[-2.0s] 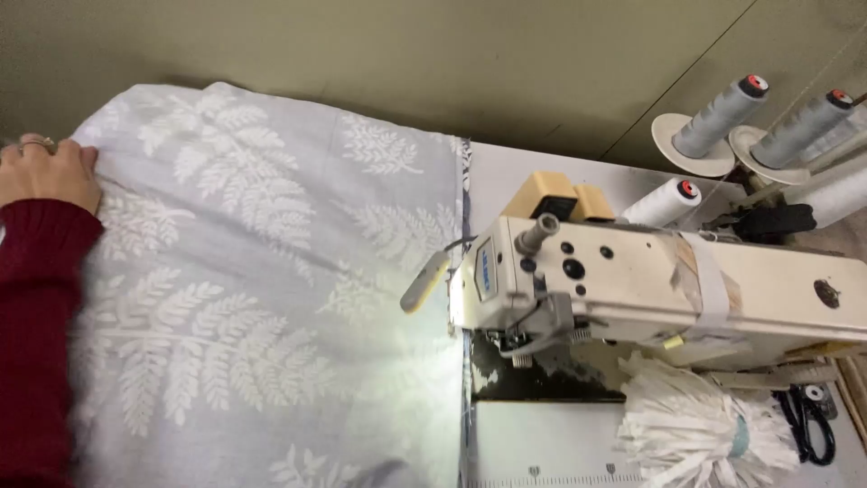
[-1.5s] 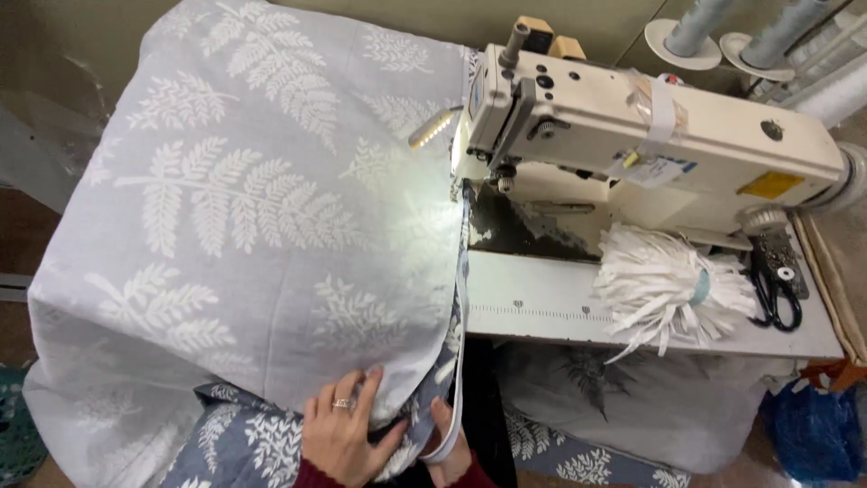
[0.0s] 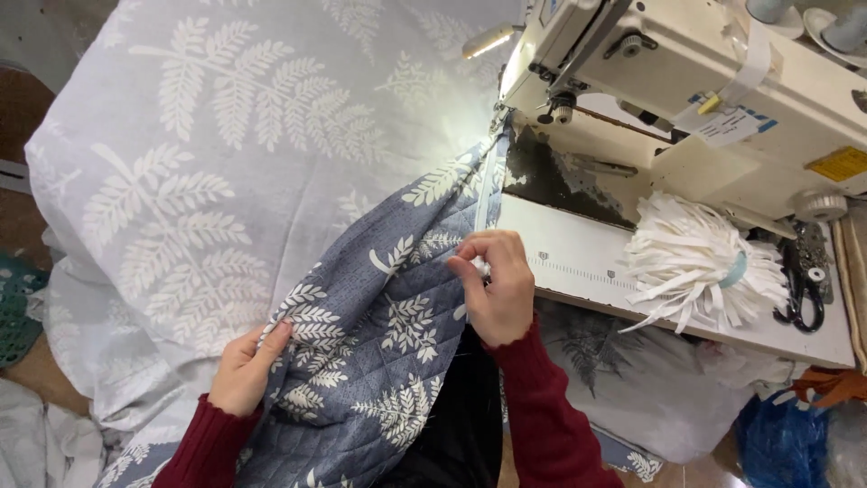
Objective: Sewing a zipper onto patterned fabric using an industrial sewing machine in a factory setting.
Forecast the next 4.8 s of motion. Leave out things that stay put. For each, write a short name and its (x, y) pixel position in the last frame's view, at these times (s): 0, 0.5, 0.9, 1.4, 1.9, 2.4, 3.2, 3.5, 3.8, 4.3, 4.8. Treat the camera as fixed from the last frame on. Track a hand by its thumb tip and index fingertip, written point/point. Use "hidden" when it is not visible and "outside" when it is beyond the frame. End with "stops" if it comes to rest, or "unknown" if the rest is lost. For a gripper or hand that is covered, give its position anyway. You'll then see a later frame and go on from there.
blue-grey fern-patterned fabric: (284, 244) (288, 248) (285, 259) (281, 279) (285, 291) (286, 290) (271, 290) (275, 283) (275, 278) (282, 268) (294, 232)
long white zipper tape: (484, 210) (484, 210) (484, 210) (484, 210) (484, 210) (484, 210) (484, 210) (484, 210) (484, 210) (484, 210) (506, 266)
left hand: (286, 327)/(303, 327) (290, 334)/(306, 320) (287, 353)/(291, 333) (297, 385)/(291, 379) (296, 399)/(280, 406) (290, 404)/(293, 384) (376, 449)/(366, 414) (390, 430)/(411, 412) (396, 438)/(412, 410) (399, 428)/(453, 401) (505, 338)/(477, 286)
right hand: (447, 252)/(458, 259) (423, 171)/(427, 174) (415, 184)/(423, 191) (314, 299)/(315, 300) (314, 323)/(313, 307) (439, 269)/(436, 272) (453, 332)/(462, 316) (454, 314)/(455, 320) (459, 322)/(463, 326) (610, 414)/(612, 418) (563, 472)/(556, 469)

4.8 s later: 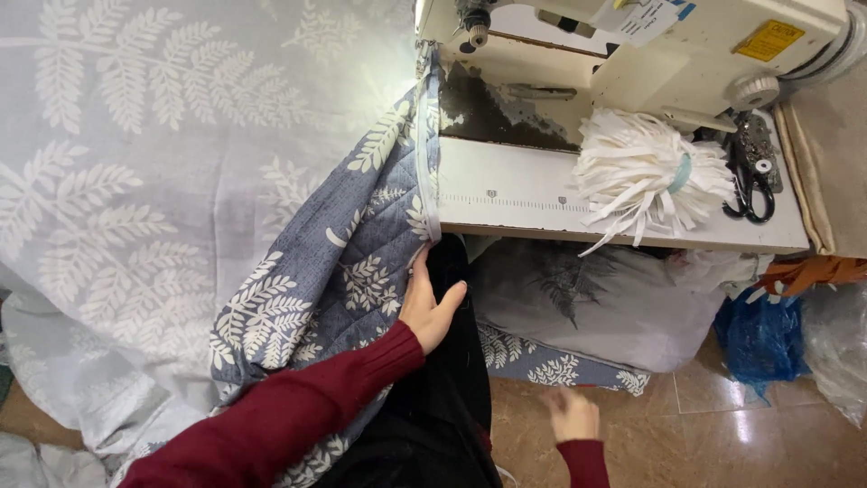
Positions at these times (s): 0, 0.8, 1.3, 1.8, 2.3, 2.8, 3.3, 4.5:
long white zipper tape: (429, 203) (402, 230) (406, 224) (418, 230) (407, 222) (404, 220) (389, 213) (380, 229)
left hand: (463, 285)/(428, 240) (393, 295)/(413, 304) (395, 299)/(414, 310) (395, 304)/(413, 319) (390, 318)/(409, 335) (393, 319)/(410, 339) (360, 323)/(384, 344) (337, 343)/(363, 357)
right hand: (551, 405)/(545, 404) (403, 198)/(422, 203) (406, 148)/(428, 149) (488, 73)/(486, 80) (438, 103)/(443, 104) (414, 149)/(424, 148) (444, 129)/(449, 133) (409, 219)/(420, 215)

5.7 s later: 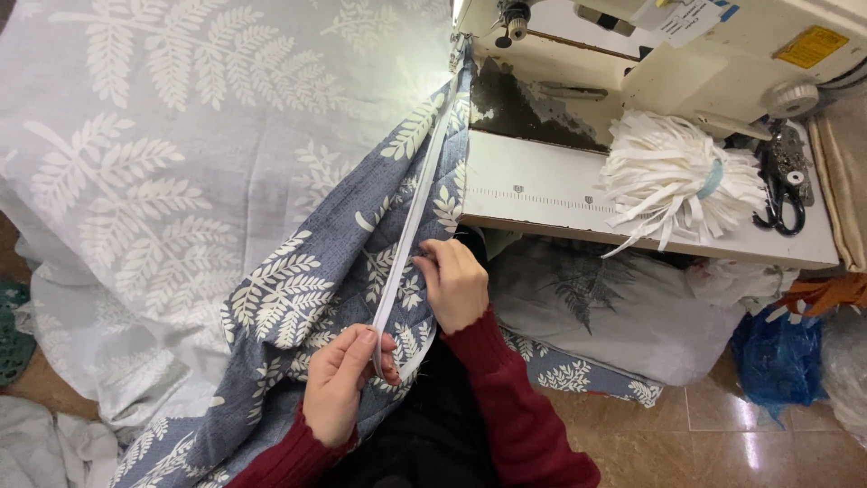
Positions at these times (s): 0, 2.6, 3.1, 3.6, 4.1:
blue-grey fern-patterned fabric: (264, 217) (264, 203) (253, 212) (253, 203) (265, 206)
long white zipper tape: (412, 224) (443, 251) (447, 259) (446, 262) (458, 264)
left hand: (369, 334)/(393, 348) (428, 452)/(433, 481) (293, 384)/(301, 370) (407, 403)/(399, 412) (435, 397)/(445, 386)
right hand: (418, 257)/(425, 253) (416, 402)/(418, 402) (415, 422)/(417, 418) (429, 393)/(420, 388) (438, 417)/(428, 410)

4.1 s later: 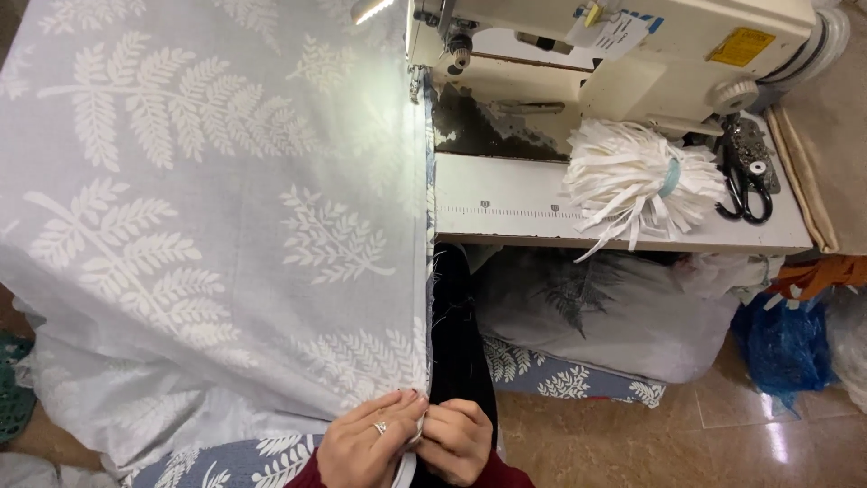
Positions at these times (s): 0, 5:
blue-grey fern-patterned fabric: (244, 251) (224, 179)
long white zipper tape: (428, 291) (438, 249)
left hand: (412, 423)/(423, 412) (80, 89)/(37, 48)
right hand: (417, 444)/(408, 438) (332, 341)/(337, 325)

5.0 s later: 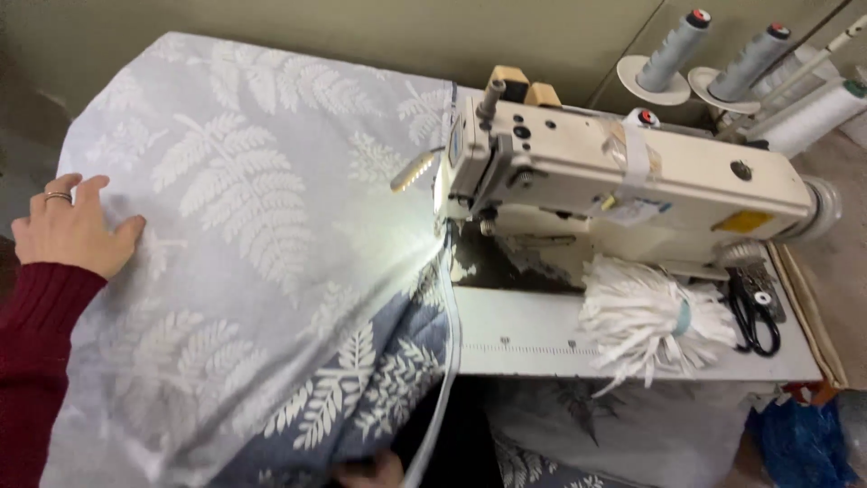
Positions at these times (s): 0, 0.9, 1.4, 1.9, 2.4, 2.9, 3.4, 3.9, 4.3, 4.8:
blue-grey fern-patterned fabric: (251, 291) (247, 337) (249, 369) (247, 378) (249, 377) (242, 387) (248, 385) (239, 403) (233, 414) (240, 409)
left hand: (129, 219)/(95, 182) (448, 442)/(450, 447) (298, 450)/(278, 446) (288, 458)/(265, 443) (276, 464)/(267, 461) (267, 469)/(262, 465) (267, 472)/(263, 464) (260, 485)/(274, 446) (266, 487)/(275, 466) outside/(275, 477)
right hand: (341, 454)/(347, 432) outside (434, 316)/(450, 314) (364, 362)/(379, 362) (327, 392)/(331, 392) (341, 392)/(343, 392) (342, 405)/(346, 414) (283, 435)/(287, 433) (274, 473)/(278, 477) (322, 481)/outside

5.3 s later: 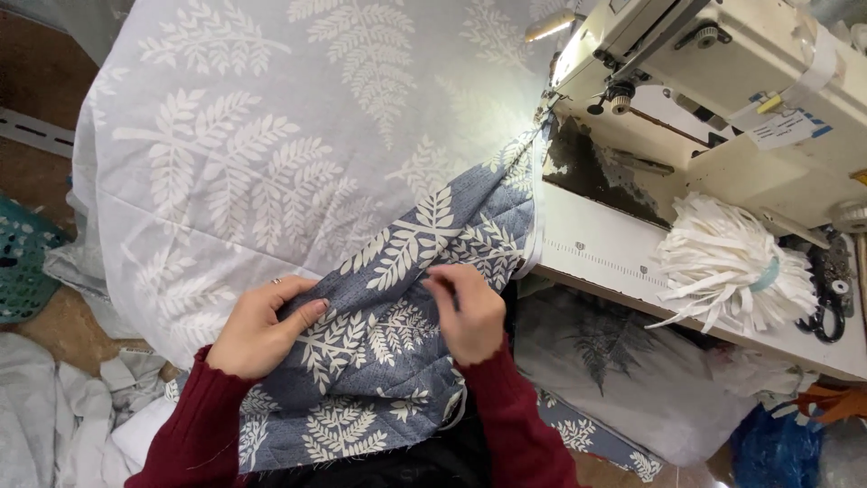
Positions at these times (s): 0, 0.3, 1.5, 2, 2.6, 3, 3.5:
blue-grey fern-patterned fabric: (318, 224) (318, 221) (362, 208) stops
long white zipper tape: (536, 237) (536, 237) (529, 257) (512, 305) (493, 295) stops
left hand: (326, 300)/(334, 290) (326, 298)/(329, 288) (532, 310)/(509, 272) (450, 399)/(468, 392) (418, 398)/(438, 393) (413, 401)/(434, 395) (422, 397)/(442, 393)
right hand: (428, 276)/(430, 273) (434, 271)/(434, 275) outside (505, 313)/(513, 311) (553, 410)/(554, 399) (526, 386)/(531, 393) (506, 371)/(499, 354)

